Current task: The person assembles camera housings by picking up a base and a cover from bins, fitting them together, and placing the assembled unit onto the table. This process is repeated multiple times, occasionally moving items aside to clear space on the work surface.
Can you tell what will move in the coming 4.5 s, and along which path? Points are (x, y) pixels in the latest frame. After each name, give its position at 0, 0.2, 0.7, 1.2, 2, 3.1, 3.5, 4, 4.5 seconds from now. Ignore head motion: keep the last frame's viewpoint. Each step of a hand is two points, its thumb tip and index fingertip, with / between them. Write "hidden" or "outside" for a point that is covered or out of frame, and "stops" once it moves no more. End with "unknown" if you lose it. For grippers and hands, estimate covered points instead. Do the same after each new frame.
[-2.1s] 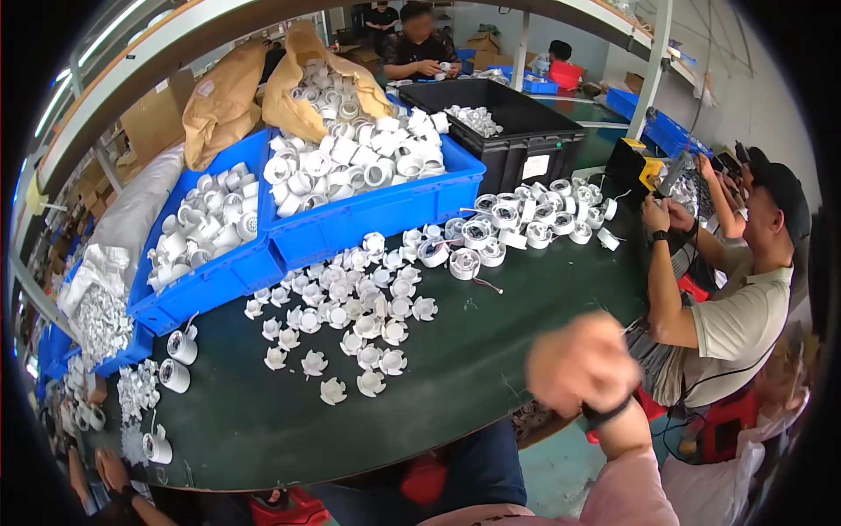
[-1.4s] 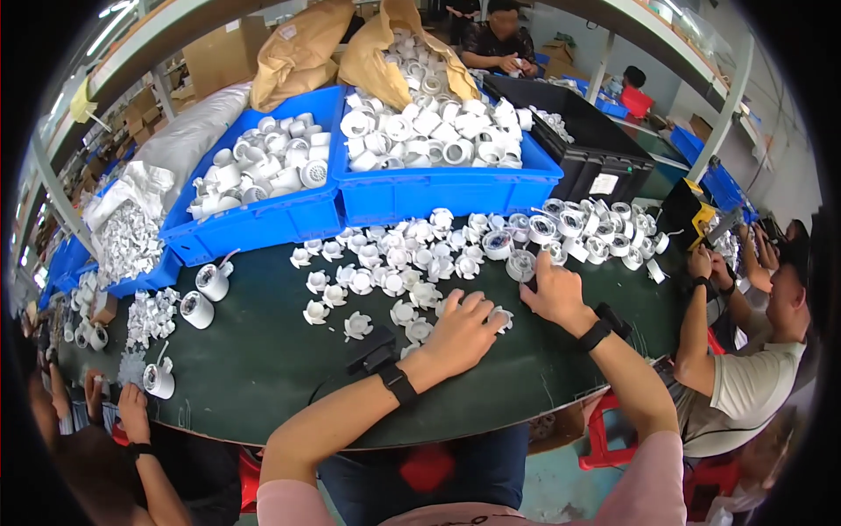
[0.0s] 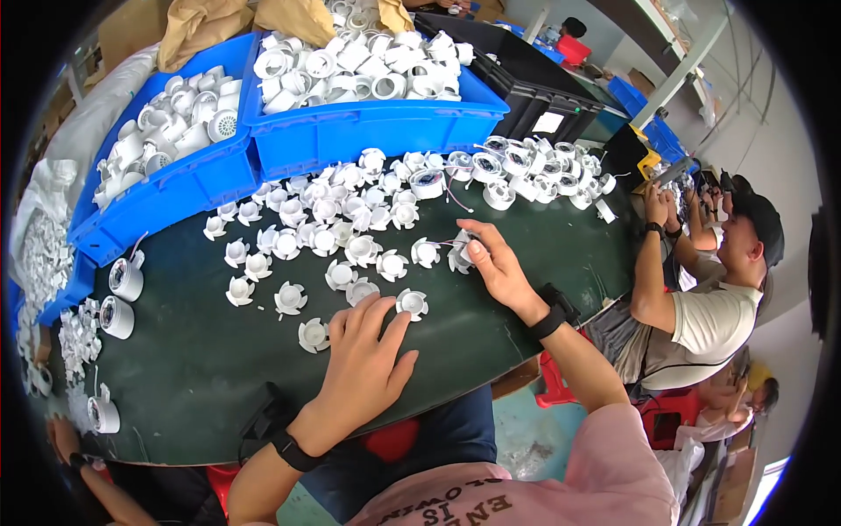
white wired motor base: (470, 246) (468, 245) (433, 263) (330, 305) (308, 326) (346, 387) (347, 390) (429, 292) (442, 298)
white plastic fan impeller: (459, 259) (458, 257) (431, 280) (343, 325) (326, 314) hidden hidden hidden hidden
white plastic ring cover: hidden hidden hidden (388, 87) (358, 284) (382, 380) (378, 386) (421, 279) (419, 280)
left hand: (408, 356)/(405, 317) (408, 354)/(406, 317) (411, 353)/(386, 291) (321, 300)/(324, 310) (282, 290)/(322, 292) (337, 372)/(350, 345) (344, 377)/(354, 345) (427, 356)/(397, 261) (219, 135)/(201, 122)
right hand: (472, 243)/(461, 224) (468, 246)/(462, 223) (452, 256)/(428, 241) (408, 86)/(396, 73) (379, 274)/(348, 242) (375, 416)/(366, 335) (374, 438)/(359, 347) (404, 313)/(404, 260) (410, 331)/(424, 254)

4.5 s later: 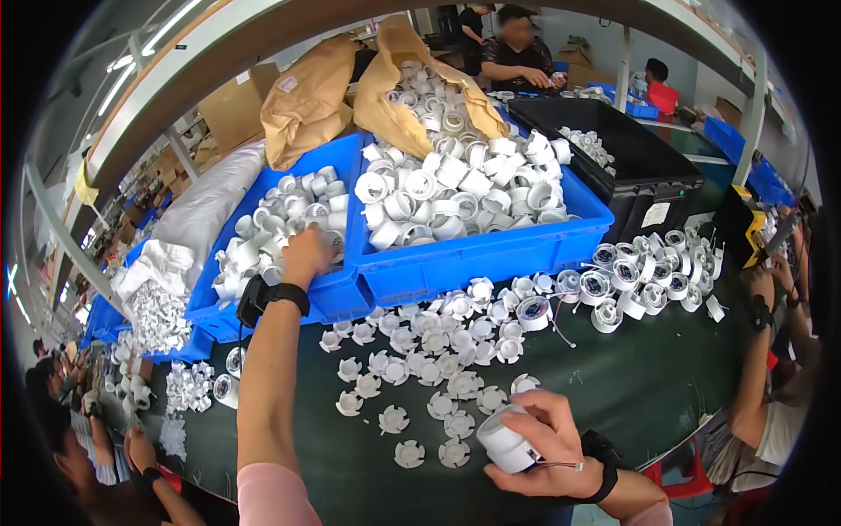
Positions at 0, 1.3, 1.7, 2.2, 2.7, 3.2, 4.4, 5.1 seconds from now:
white wired motor base: (516, 454) (474, 434) (474, 425) (495, 444) (514, 458) (480, 484) (294, 445) (294, 445)
white wired motor base: (607, 317) (607, 317) (607, 317) (607, 317) (607, 317) (607, 317) (614, 313) (642, 377)
white plastic fan impeller: (524, 387) (524, 387) (524, 387) (524, 387) (524, 387) (524, 387) (524, 387) (560, 404)
white vented outer housing: (328, 245) (468, 427) (463, 422) (482, 440) (497, 461) (469, 467) (303, 448) (303, 448)
left hand: (335, 247)/(316, 232) (482, 448)/(472, 388) (476, 423)/(464, 385) (460, 426)/(486, 406) (479, 464)/(498, 435) (491, 496)/(469, 436) (509, 451)/(517, 418) (554, 403)/(552, 385)
right hand: (488, 469)/(506, 416) (484, 466)/(505, 400) (496, 459)/(513, 387) (495, 483)/(520, 411) (497, 506)/(517, 429) (487, 499)/(497, 446) (626, 324)/(605, 293) (636, 382)/(645, 354)

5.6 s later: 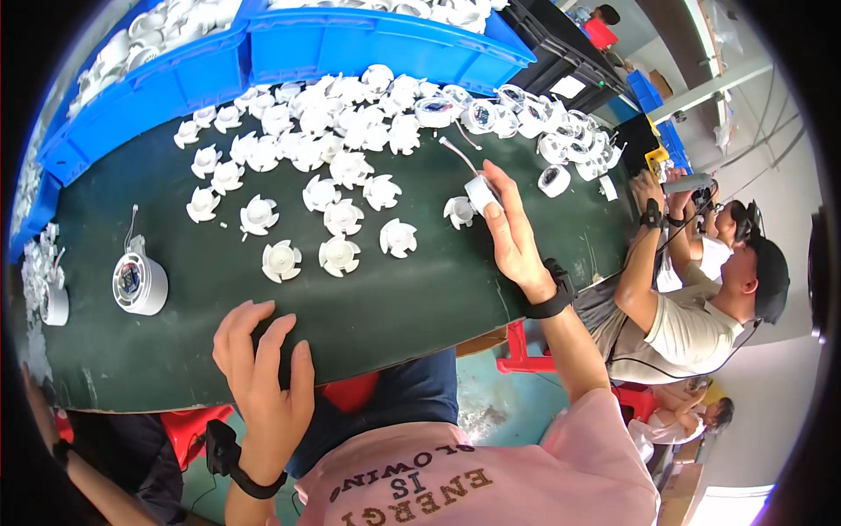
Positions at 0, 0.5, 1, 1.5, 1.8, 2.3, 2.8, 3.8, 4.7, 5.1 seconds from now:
white wired motor base: (482, 195) (463, 203) (485, 206) (471, 205) (476, 212) (484, 210) (236, 285) (318, 303) (351, 351) (418, 215)
white plastic fan impeller: (459, 212) (454, 214) (473, 214) (451, 206) (455, 213) (464, 235) (273, 293) hidden hidden hidden
white plastic ring cover: hidden hidden hidden hidden hidden hidden hidden (358, 294) (382, 342) (413, 190)
left hand: (295, 350)/(288, 322) (290, 353)/(285, 329) (257, 237)/(250, 183) (136, 79)/(124, 74) (138, 76)/(124, 76) (186, 72)/(168, 85) (203, 263)/(250, 214) (293, 263)/(330, 256) (337, 315)/(365, 290) (407, 247)/(382, 132)
right hand: (494, 202)/(488, 167) (477, 215)/(471, 177) (493, 212)/(488, 181) (465, 211)/(461, 180) (470, 218)/(465, 187) (489, 211)/(469, 192) outside (345, 355)/(349, 249) (374, 384)/(360, 268) (393, 225)/(409, 166)

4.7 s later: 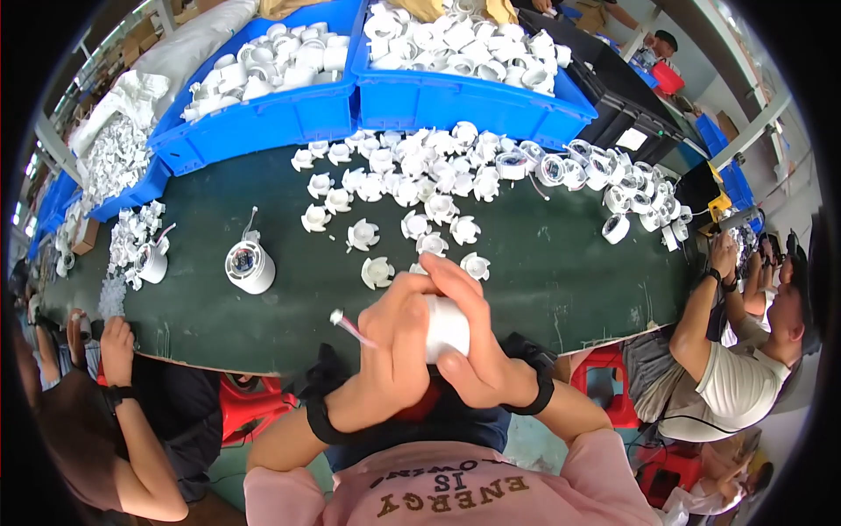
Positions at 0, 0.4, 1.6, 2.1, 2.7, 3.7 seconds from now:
white wired motor base: (424, 329) (487, 250) (467, 310) (435, 349) (213, 329) (204, 302)
white plastic ring cover: (448, 330) (486, 229) (459, 306) hidden hidden hidden
white vented outer housing: hidden hidden (447, 296) (418, 339) (213, 323) (215, 306)
left hand: (419, 303)/(442, 295) (476, 268)/(464, 183) (422, 283)/(432, 251) (392, 314)/(415, 297) (213, 320)/(207, 301) (471, 263)/(477, 233)
right hand: (436, 361)/(441, 273) (469, 255)/(484, 210) (458, 354)/(469, 270) (428, 386)/(441, 309) (549, 222)/(549, 188) (548, 267)/(538, 233)

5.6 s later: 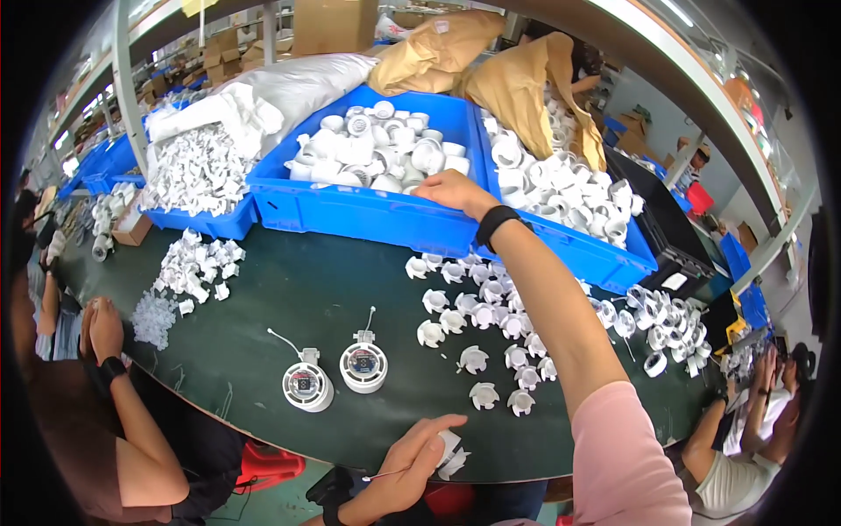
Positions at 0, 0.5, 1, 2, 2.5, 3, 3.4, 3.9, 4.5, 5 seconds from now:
white wired motor base: (444, 447) (431, 458) (444, 461) (441, 467) (425, 455) (416, 453) (407, 442) (504, 464) (529, 464) (539, 470)
white plastic fan impeller: (455, 462) (442, 467) (457, 469) (457, 473) (442, 462) (432, 458) (424, 443) (521, 466) hidden hidden
white plastic ring cover: hidden hidden hidden hidden hidden (515, 154) (562, 278) (542, 465) (547, 464) (560, 471)
white vented outer housing: (423, 192) (512, 142) (675, 139) (655, 134) (444, 183) (409, 183) (409, 183) hidden hidden hidden
left hand: (438, 442)/(459, 430) (425, 438)/(447, 436) (443, 441)/(464, 441) (446, 449)/(462, 451) (435, 446)/(444, 435) (425, 446)/(437, 434) (394, 420)/(425, 422) (505, 442)/(509, 441) (530, 445)/(533, 440) (545, 464)/(546, 442)
right hand: (413, 195)/(422, 196) (503, 158)/(519, 116) (660, 150)/(686, 118) (640, 148)/(663, 108) (439, 189)/(450, 151) (528, 163)/(516, 153) (560, 297)/(559, 280) (534, 479)/(538, 432) (547, 472)/(545, 431) (545, 487)/(563, 440)

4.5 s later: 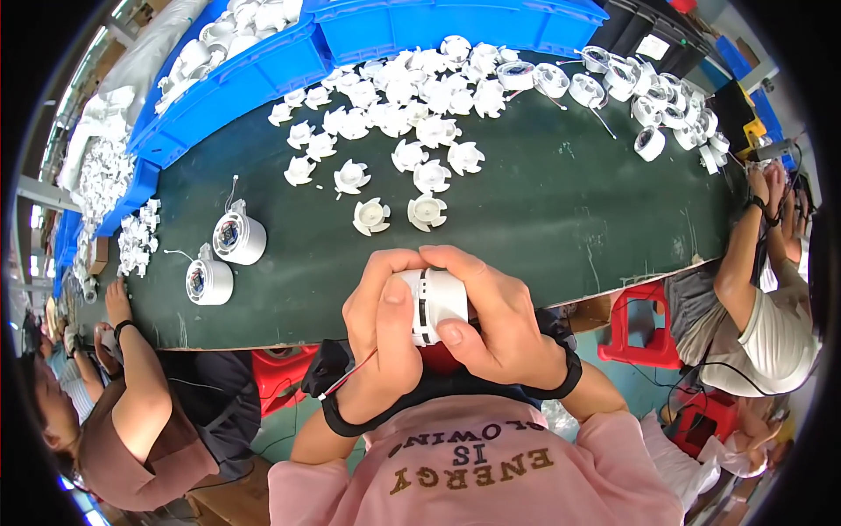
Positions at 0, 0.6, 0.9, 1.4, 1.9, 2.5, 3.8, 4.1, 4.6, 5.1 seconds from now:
white wired motor base: (411, 308) (412, 319) (412, 316) (418, 335) (423, 331) (392, 260) (517, 141) (522, 229) (491, 281) (367, 283)
white plastic ring cover: (447, 305) (456, 319) (458, 315) (461, 333) (464, 332) (418, 259) (493, 139) hidden hidden hidden
white vented outer housing: hidden hidden hidden hidden hidden hidden (444, 130) (475, 216) (453, 271) (381, 262)
left hand: (393, 279)/(423, 267) (400, 311)/(425, 270) (392, 296)/(426, 265) (410, 326)/(431, 279) (414, 321)/(438, 283) (379, 224)/(409, 227) (444, 137)/(436, 81) (473, 216)/(461, 160) (480, 299)/(441, 212) (382, 242)/(384, 216)
right hand: (442, 321)/(435, 251) (441, 347)/(452, 263) (445, 342)/(455, 261) (437, 362)/(447, 274) (448, 350)/(460, 278) (444, 266)/(431, 197) (512, 201)/(513, 101) (500, 300)/(514, 167) (473, 332)/(492, 229) (593, 407)/(607, 363)

